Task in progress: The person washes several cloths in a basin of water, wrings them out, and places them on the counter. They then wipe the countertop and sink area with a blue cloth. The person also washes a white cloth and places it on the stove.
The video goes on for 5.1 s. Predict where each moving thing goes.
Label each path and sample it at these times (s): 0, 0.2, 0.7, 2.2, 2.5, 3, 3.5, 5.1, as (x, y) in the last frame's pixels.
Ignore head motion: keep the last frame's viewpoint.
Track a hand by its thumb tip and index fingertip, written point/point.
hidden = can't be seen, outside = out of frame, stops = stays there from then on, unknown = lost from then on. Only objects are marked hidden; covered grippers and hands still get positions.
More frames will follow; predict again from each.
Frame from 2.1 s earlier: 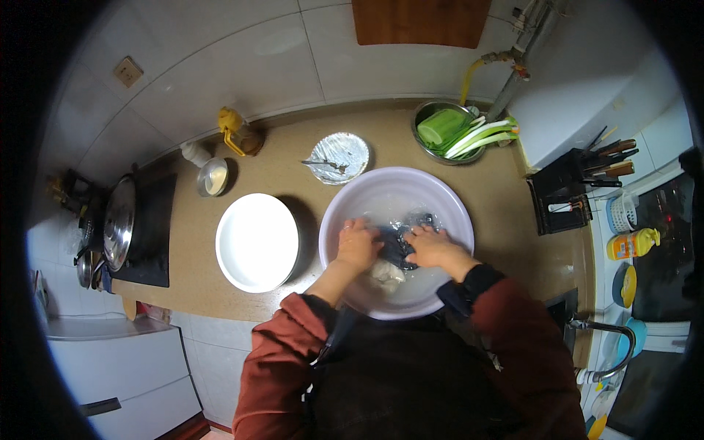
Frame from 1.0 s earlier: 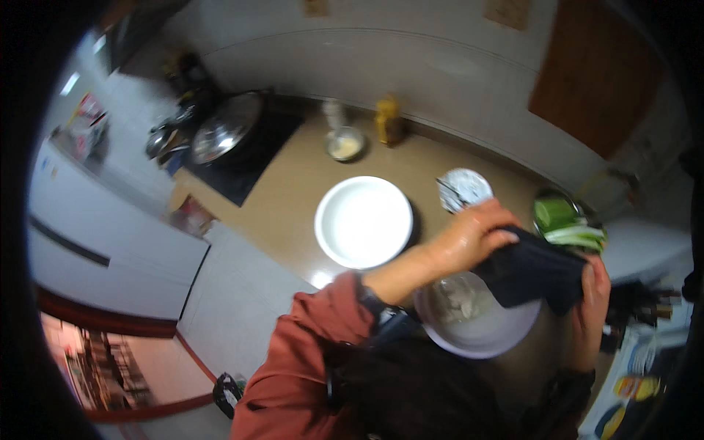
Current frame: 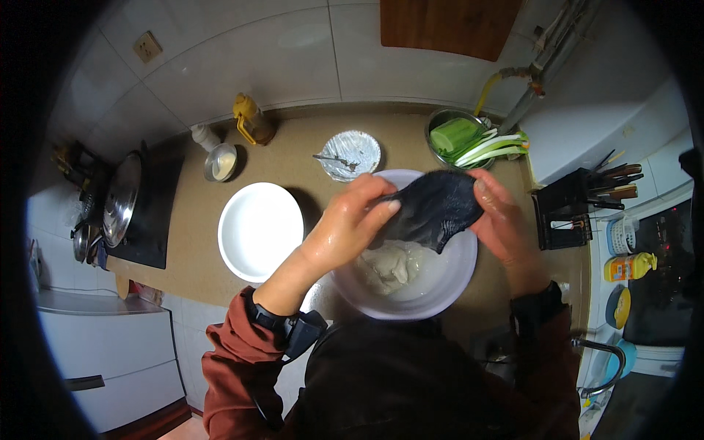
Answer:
blue and dark grey cloth: (432, 207) (427, 213) (399, 243) (391, 232) (393, 244) (417, 241) (404, 224) (396, 240)
left hand: (392, 209)/(391, 198) (422, 215)/(424, 210) (387, 218)/(407, 233) (378, 217)/(393, 222) (378, 222)/(393, 230) (406, 252)/(404, 226) (335, 212)/(348, 205) (390, 252)/(382, 245)
right hand: (466, 192)/(452, 177) (419, 229)/(421, 191) (384, 263)/(379, 259) (382, 256)/(387, 250) (392, 224)/(397, 226) (417, 237)/(412, 225) (461, 219)/(461, 204) (413, 237)/(417, 235)

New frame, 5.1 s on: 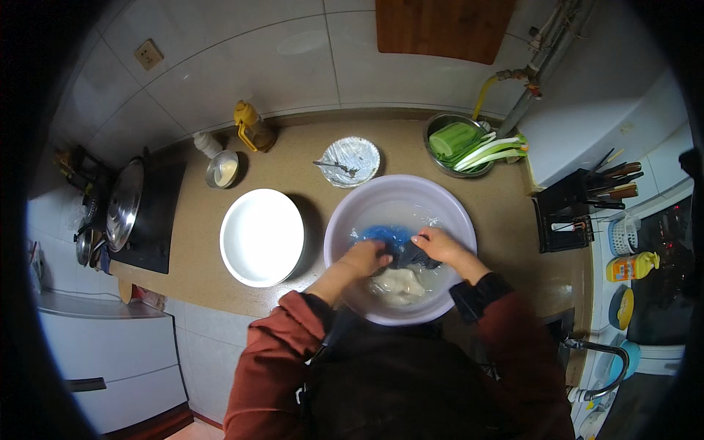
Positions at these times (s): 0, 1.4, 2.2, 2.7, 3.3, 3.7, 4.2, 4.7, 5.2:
blue and dark grey cloth: (396, 245) (416, 239) (409, 264) (428, 250) (431, 242) (412, 252) (411, 255) (416, 265) (410, 252)
left hand: (390, 257)/(382, 250) (393, 240)/(405, 242) (386, 229)/(416, 246) (425, 237)/(414, 236) (437, 249)/(431, 238) (396, 235)/(402, 236) (396, 224)/(396, 215) (433, 251)/(437, 236) (456, 285)/(470, 274)
right hand: (413, 241)/(417, 240) (432, 212)/(429, 202) (406, 258)/(400, 242) (435, 217)/(429, 225) (413, 238)/(408, 249) (422, 245)/(426, 238) (428, 239)/(423, 240) (422, 236)/(409, 239) (421, 260)/(404, 248)

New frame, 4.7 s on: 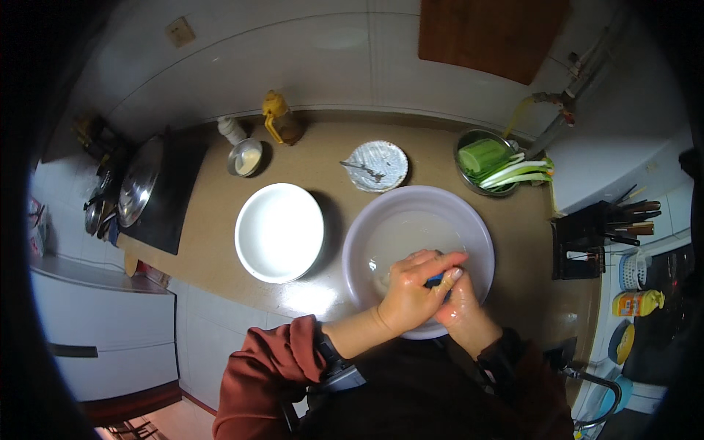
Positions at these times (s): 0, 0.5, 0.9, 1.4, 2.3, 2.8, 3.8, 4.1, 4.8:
blue and dark grey cloth: (437, 282) (431, 267) (427, 259) (423, 249) (323, 384) outside outside outside outside
left hand: (456, 272)/(463, 256) (474, 307)/(489, 298) (467, 317)/(481, 309) (415, 264)/(408, 230) (304, 380)/(327, 357) outside outside outside outside
right hand: (444, 253)/(431, 254) (443, 278)/(426, 264) (417, 272)/(431, 280) (451, 230)/(432, 236) (332, 398)/(338, 383) outside outside outside outside

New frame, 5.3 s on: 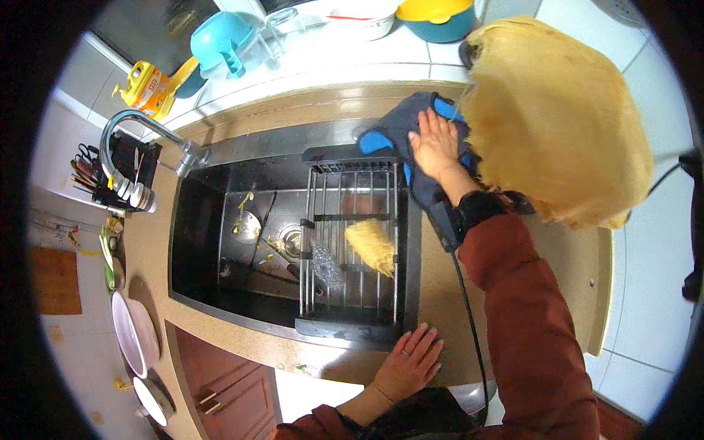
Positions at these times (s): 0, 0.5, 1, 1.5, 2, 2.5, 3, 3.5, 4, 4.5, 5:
blue and dark grey cloth: (424, 141) (506, 271) (563, 220) (562, 240) (559, 263) (429, 183) (414, 128) (437, 136) (302, 129) (242, 145) (200, 232)
yellow loofah sponge: (371, 245) (371, 245) (371, 245) (371, 245) (371, 245) (370, 214) (338, 188) stops
left hand: (438, 366)/(440, 342) (432, 360)/(436, 338) (413, 363)/(418, 339) (426, 368)/(436, 342) (426, 360)/(432, 337) (437, 364)/(439, 341) (440, 366)/(441, 343) (324, 239)/(301, 225) (357, 249)/(343, 235) (374, 256)/(363, 236) (314, 287)/(306, 268)
right hand: (412, 132)/(422, 113) (507, 279)/(522, 252) (558, 196)/(561, 181) (534, 140)/(541, 127) (540, 247)/(559, 230) (412, 177)/(421, 151) (390, 125)/(396, 106) (407, 130)/(417, 112) (284, 147)/(283, 125) (225, 171)/(221, 160) (195, 190)/(191, 199)

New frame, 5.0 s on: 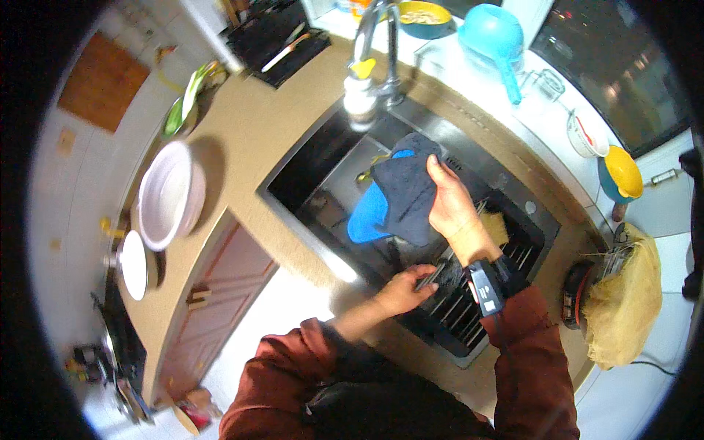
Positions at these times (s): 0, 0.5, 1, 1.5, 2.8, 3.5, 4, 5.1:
blue and dark grey cloth: (400, 192) (396, 322) (279, 202) (321, 259) (494, 400) (496, 389) (491, 402) (528, 391)
left hand: (433, 287)/(431, 267) (343, 346)/(347, 344) (300, 341)/(303, 339) (295, 329)/(298, 324) (483, 418)/(508, 409) (508, 395)/(505, 379) (497, 406)/(509, 394) (452, 408)/(459, 400)
right hand: (430, 158)/(411, 155) (387, 365)/(374, 347) (258, 219)/(257, 197) (298, 282)/(300, 260) (511, 402)/(505, 395) (526, 409)/(532, 401) (508, 413)/(509, 403) (511, 421)/(512, 415)

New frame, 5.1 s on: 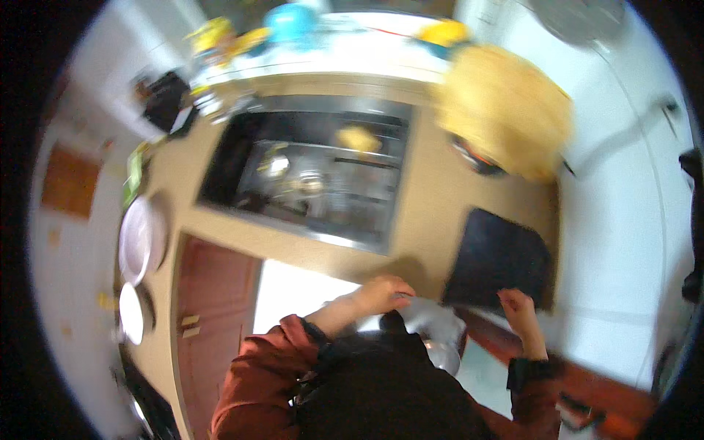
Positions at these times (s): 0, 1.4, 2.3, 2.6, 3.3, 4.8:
white cloth: hidden (153, 251) (154, 248) (153, 252) (152, 247) (127, 240)
left hand: (406, 306)/(411, 296) (144, 259)/(152, 259) (144, 262)/(146, 265) (150, 258)/(157, 258) (145, 256)/(151, 252) (120, 255)/(122, 255)
right hand: (504, 303)/(500, 296) (146, 244)/(151, 245) (161, 232)/(158, 229) (145, 252)/(141, 255) (146, 235)/(149, 232) (132, 223)/(130, 226)

